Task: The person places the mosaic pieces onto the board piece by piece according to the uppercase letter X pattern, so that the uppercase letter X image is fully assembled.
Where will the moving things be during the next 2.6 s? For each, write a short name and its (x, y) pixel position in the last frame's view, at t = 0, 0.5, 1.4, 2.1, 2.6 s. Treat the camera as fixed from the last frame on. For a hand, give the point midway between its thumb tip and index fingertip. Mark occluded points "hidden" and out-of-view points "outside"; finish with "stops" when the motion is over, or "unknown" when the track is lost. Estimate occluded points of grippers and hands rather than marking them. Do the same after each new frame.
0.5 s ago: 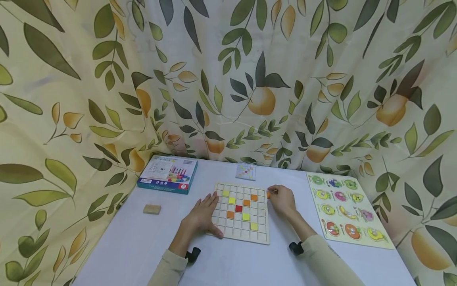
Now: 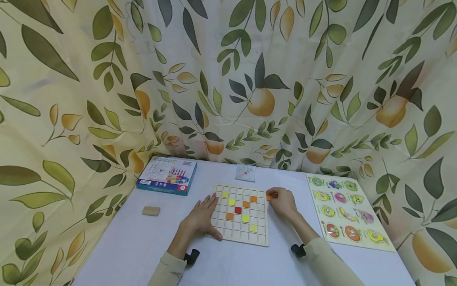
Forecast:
orange square mosaic tile: (270, 196) (269, 197) (237, 209) (221, 220) (219, 223)
right hand: (278, 196) (278, 194) (245, 204) (230, 215) (228, 220)

